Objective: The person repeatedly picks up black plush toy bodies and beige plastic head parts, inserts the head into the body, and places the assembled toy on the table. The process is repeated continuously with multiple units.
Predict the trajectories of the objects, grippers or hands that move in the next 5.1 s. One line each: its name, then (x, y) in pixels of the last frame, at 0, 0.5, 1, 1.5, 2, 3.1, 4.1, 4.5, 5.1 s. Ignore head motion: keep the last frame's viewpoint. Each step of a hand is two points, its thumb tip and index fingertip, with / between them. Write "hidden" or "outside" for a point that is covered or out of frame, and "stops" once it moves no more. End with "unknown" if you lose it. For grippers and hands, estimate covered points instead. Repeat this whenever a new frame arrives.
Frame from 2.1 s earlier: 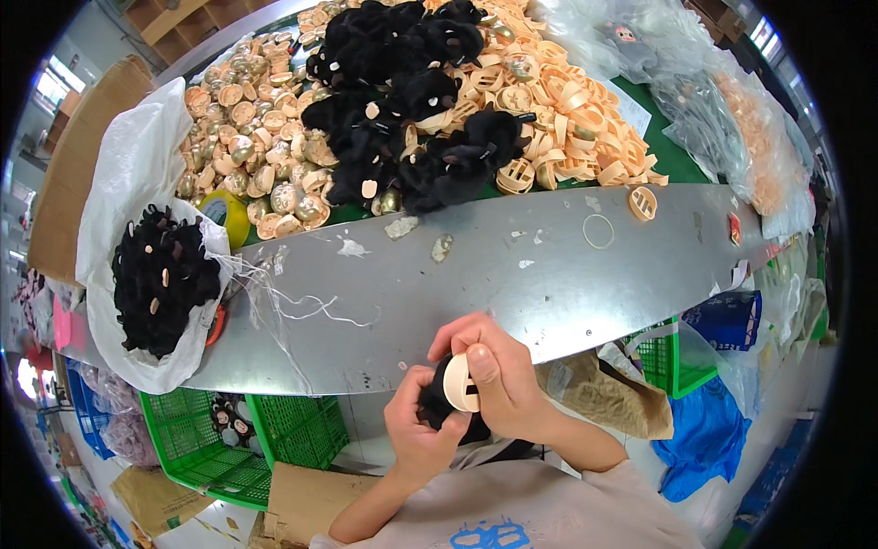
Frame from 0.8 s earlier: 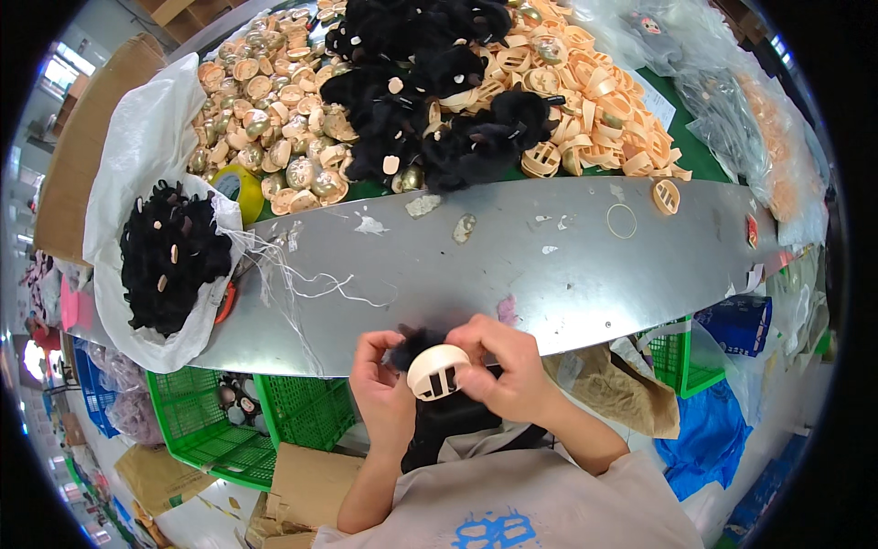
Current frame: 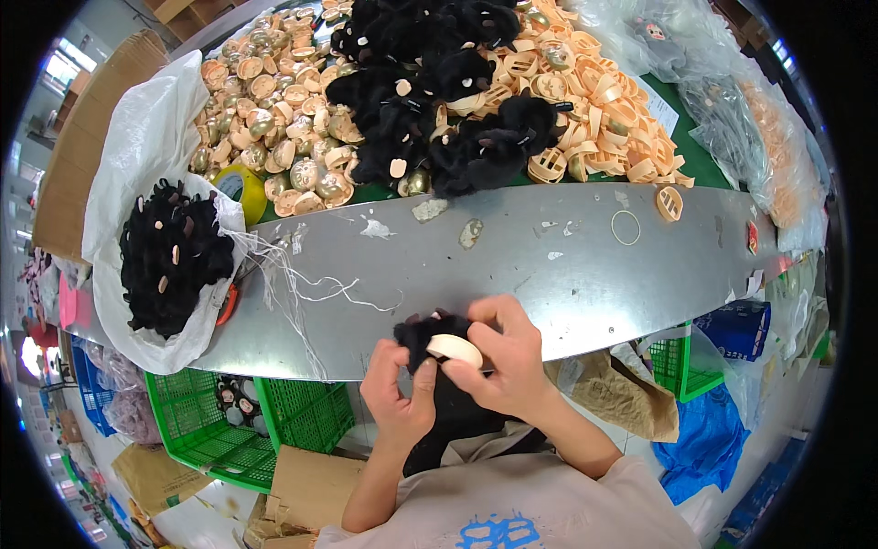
black plush toy body: (427, 338) (443, 336) (462, 333) (464, 314) (472, 305) (165, 274) hidden hidden hidden
bunch of white strings: (294, 280) (294, 280) (294, 280) (294, 280) (294, 280) (294, 280) (314, 279) (319, 283) (330, 266)
left hand: (435, 359)/(417, 364) (460, 354)/(445, 356) (479, 350)/(465, 346) (486, 337)/(479, 330) (462, 323)/(452, 325) (202, 282)/(163, 266) (349, 306)/(346, 299) (351, 302)/(343, 317) (300, 233)/(287, 208)
right hand: (449, 354)/(480, 350) (469, 325)/(454, 317) (486, 294)/(475, 313) (500, 263)/(490, 289) (484, 306)/(494, 273) (539, 301)/(536, 292) (455, 332)/(455, 320) (459, 335)/(458, 327) (461, 334)/(461, 331)

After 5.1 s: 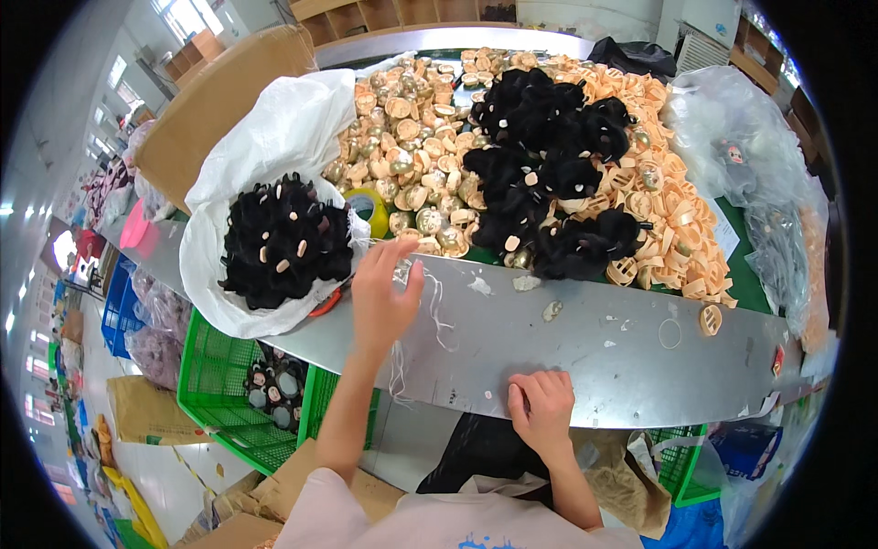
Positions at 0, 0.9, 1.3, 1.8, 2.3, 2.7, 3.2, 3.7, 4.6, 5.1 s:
black plush toy body with tag: (568, 250) (568, 250) (568, 250) (582, 260) (537, 382) (505, 396) (494, 422) (503, 412) (489, 429) (490, 428)
gold and beige plastic head part: hidden (495, 326) (625, 412) (642, 448) (576, 403) (546, 426) (536, 425) (549, 421) (540, 426) (532, 434)
left hand: (416, 268)/(412, 245) (484, 318)/(473, 314) (520, 335)/(520, 319) (570, 264)/(576, 247) (528, 403)/(514, 391) (490, 403)/(475, 392) (480, 404)/(479, 397) (507, 425)/(503, 400) (472, 403)/(489, 396) (492, 424)/(494, 401)
right hand: (517, 387)/(518, 384) (533, 395)/(546, 352) (632, 406)/(626, 392) (647, 436)/(637, 435) (547, 393)/(550, 385) (517, 418)/(531, 403) (506, 427)/(518, 404) (522, 410)/(526, 407) (518, 416)/(515, 423) (523, 410)/(519, 428)

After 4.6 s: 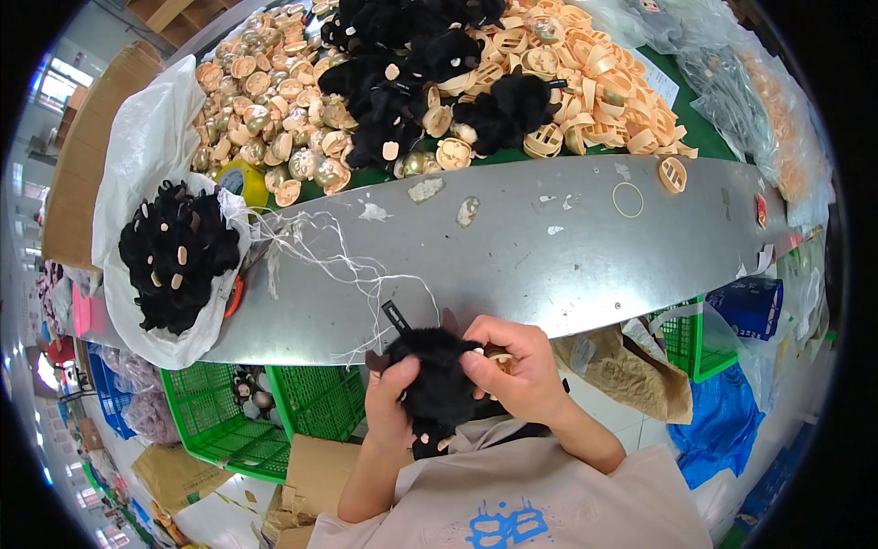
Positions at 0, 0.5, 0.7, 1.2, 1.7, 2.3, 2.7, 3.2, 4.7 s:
black plush toy body with tag: (435, 380) (437, 379) (433, 379) (424, 370) (431, 371) (436, 371) (434, 374) (440, 360) (469, 388)
gold and beige plastic head part: (497, 361) (490, 372) (486, 369) (526, 337) (504, 371) (498, 363) (493, 372) (485, 361) (500, 359)
left hand: (404, 355)/(425, 339) (436, 374)/(435, 343) (412, 366)/(414, 338) (404, 361)/(395, 343) (421, 363)/(413, 341) (431, 368)/(422, 347) (433, 367)/(426, 354) (450, 366)/(446, 377) (468, 415)/(481, 389)
right hand: (462, 357)/(464, 364) (466, 348)/(472, 368) (467, 347)/(473, 365) (519, 331)/(503, 307) (482, 378)/(491, 341) (479, 363)/(478, 329) (468, 368)/(474, 338) (458, 365)/(478, 328) (482, 366)/(479, 337)

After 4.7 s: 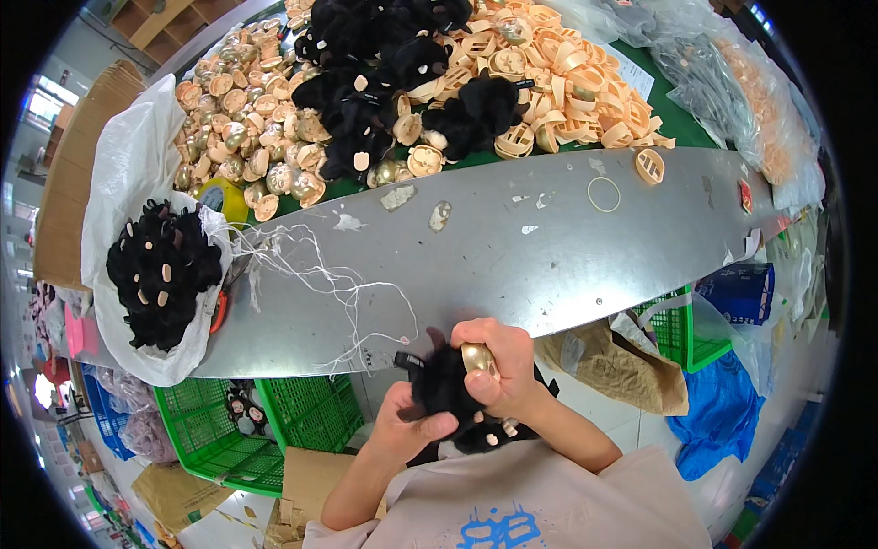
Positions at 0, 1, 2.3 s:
black plush toy body with tag: (447, 391) (439, 350) (416, 367)
gold and beige plastic head part: (477, 361) (472, 339) (435, 381)
left hand: (448, 419)/(461, 393) (446, 358)/(427, 340) (420, 380)/(401, 350)
right hand: (459, 369)/(455, 340) (459, 339)/(451, 308) (444, 408)/(428, 346)

